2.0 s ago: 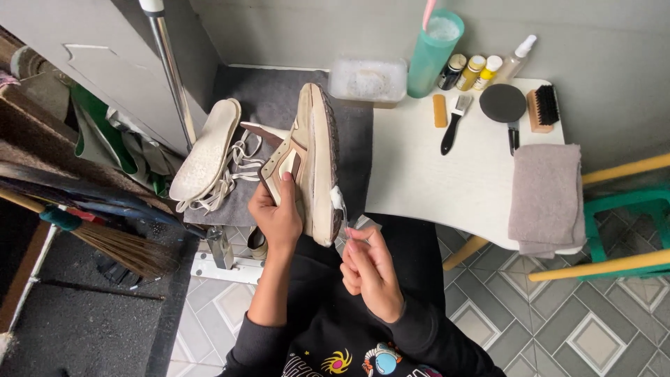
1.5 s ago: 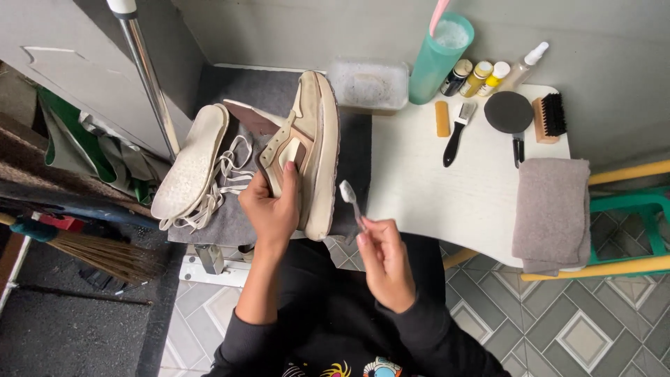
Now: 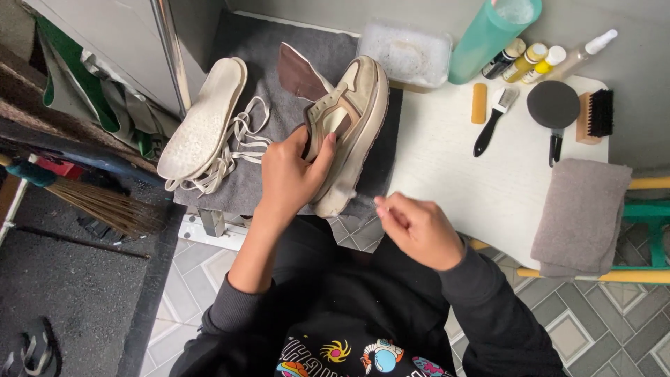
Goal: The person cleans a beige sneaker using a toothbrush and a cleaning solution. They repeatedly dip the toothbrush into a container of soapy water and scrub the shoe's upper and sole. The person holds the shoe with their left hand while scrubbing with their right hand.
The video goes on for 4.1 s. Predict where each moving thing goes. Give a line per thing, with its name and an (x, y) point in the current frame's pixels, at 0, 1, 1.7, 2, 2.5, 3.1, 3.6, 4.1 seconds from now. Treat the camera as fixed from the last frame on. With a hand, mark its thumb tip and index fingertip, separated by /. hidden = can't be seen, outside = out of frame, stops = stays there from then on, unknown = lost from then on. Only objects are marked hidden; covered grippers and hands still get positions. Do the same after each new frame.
beige sneaker: (345, 134) (337, 132) (337, 132) (333, 133) (336, 138) (351, 137) (357, 134) (328, 139)
small gray toothbrush: (368, 200) (439, 65) (413, 55) (420, 55) (422, 54) (422, 52) (425, 48) (428, 49)
left hand: (330, 135)/(305, 165) (307, 135)/(297, 166) (306, 132)/(296, 162) (301, 132)/(294, 161) (310, 132)/(295, 161) (326, 136)/(306, 165) (330, 132)/(312, 165) (305, 137)/(287, 166)
right hand: (383, 213)/(385, 218) (446, 78)/(443, 74) (423, 60)/(424, 75) (426, 59)/(425, 73) (436, 59)/(433, 75) (435, 63)/(435, 73) (439, 60)/(436, 71) (434, 61)/(430, 55)

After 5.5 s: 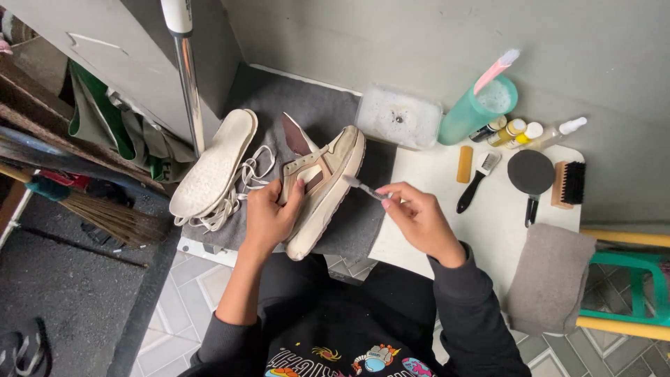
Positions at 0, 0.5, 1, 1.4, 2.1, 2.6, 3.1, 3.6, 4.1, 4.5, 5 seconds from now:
small gray toothbrush: (375, 194) (352, 221) (360, 215) (342, 237) (356, 216) (340, 233) (340, 234) (361, 213) (339, 241) (353, 226) (331, 253)
right hand: (386, 204)/(380, 194) (364, 233)/(361, 237) (373, 226)/(369, 228) (354, 246)/(351, 250) (366, 227)/(363, 232) (355, 244)/(351, 251) (351, 244)/(349, 250) (372, 223)/(369, 227) (352, 253)/(352, 260) (364, 240)/(360, 240) (345, 261)/(343, 267)

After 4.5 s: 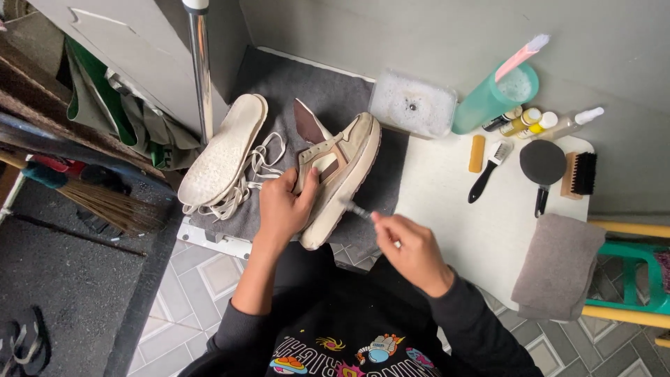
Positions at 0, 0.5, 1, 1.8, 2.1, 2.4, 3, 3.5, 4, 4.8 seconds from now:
small gray toothbrush: (367, 215) (345, 242) (369, 206) (378, 202) (381, 201) (382, 200) (383, 197) (355, 227) (352, 228) (376, 199)
right hand: (378, 230)/(374, 229) (359, 250)/(358, 256) (380, 220)/(376, 225) (387, 214)/(386, 218) (389, 210)/(387, 213) (391, 209)/(389, 214) (393, 208)/(390, 212) (370, 237)/(366, 244) (365, 236)/(365, 245) (388, 212)/(384, 214)

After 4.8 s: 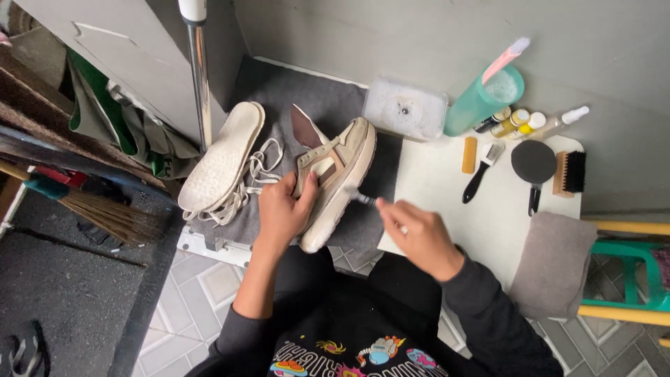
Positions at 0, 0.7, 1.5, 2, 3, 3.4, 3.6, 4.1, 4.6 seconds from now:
small gray toothbrush: (373, 202) (346, 234) (367, 212) (383, 194) (327, 271) (362, 233) (349, 248) (347, 235) (363, 216)
left hand: (313, 177)/(295, 203) (311, 177)/(294, 202) (310, 176)/(293, 203) (308, 177)/(291, 203) (308, 172)/(294, 199) (311, 160)/(301, 191) stops
right hand: (385, 215)/(381, 216) (364, 240)/(361, 244) (379, 223)/(377, 226) (392, 201)/(389, 205) (347, 278)/(337, 274) (378, 244)/(369, 239) (366, 254)/(358, 253) (365, 240)/(362, 248) (376, 219)/(373, 223)

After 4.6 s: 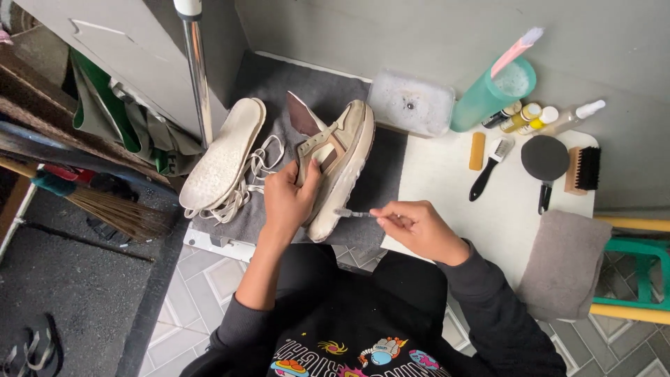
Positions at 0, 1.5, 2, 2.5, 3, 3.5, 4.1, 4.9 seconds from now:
small gray toothbrush: (364, 215) (391, 157) (384, 139) (393, 153) (389, 141) (386, 138) (378, 122) (374, 118)
left hand: (312, 162)/(300, 192) (312, 164)/(297, 192) (306, 162)/(296, 192) (331, 167)/(299, 195) (331, 163)/(304, 193) (331, 163)/(304, 193) (326, 161)/(299, 192) (325, 161)/(299, 192)
right hand: (378, 218)/(375, 222) (402, 162)/(398, 163) (391, 150)/(387, 147) (402, 166)/(395, 166) (399, 152)/(392, 154) (397, 148)/(389, 154) (388, 128)/(382, 138) (384, 122)/(380, 133)

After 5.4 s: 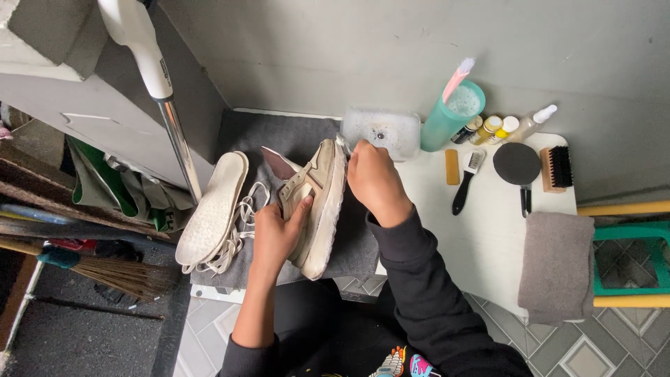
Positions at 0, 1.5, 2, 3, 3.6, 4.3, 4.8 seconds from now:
right hand: (360, 156)/(357, 168) (359, 163)/(356, 170) (359, 171)/(357, 180) (357, 170)/(357, 181) (358, 164)/(358, 173) (363, 164)/(361, 170) (358, 159)/(356, 168)

